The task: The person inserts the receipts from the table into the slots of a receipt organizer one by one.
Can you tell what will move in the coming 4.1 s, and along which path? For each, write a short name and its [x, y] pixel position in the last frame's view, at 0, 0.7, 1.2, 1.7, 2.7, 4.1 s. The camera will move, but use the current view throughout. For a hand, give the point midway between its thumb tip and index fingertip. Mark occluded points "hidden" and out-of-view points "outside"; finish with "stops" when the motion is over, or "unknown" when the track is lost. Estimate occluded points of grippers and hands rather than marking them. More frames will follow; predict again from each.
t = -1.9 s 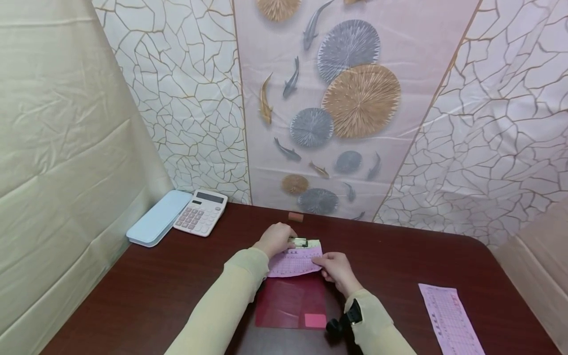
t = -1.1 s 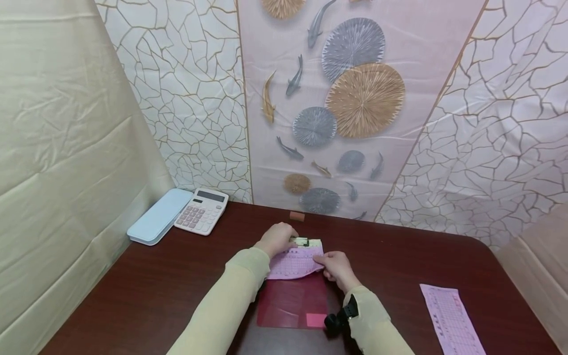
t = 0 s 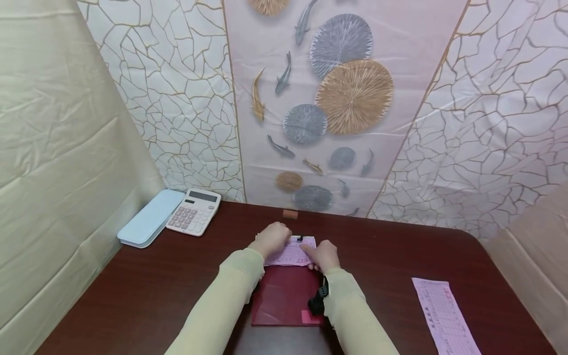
right hand: [310, 252] [312, 254] [319, 256] [335, 257] [385, 264] [434, 284]

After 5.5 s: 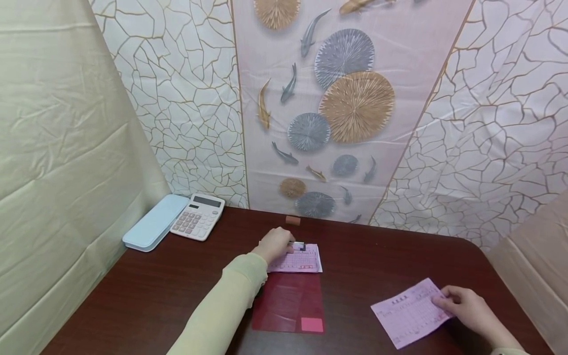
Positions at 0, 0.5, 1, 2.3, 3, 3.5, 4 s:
pink paper receipt: [412, 313] [390, 295] [359, 282] [306, 270] [292, 265] stops
right hand: [438, 298] [421, 289] [389, 280] [335, 268] [319, 261] stops

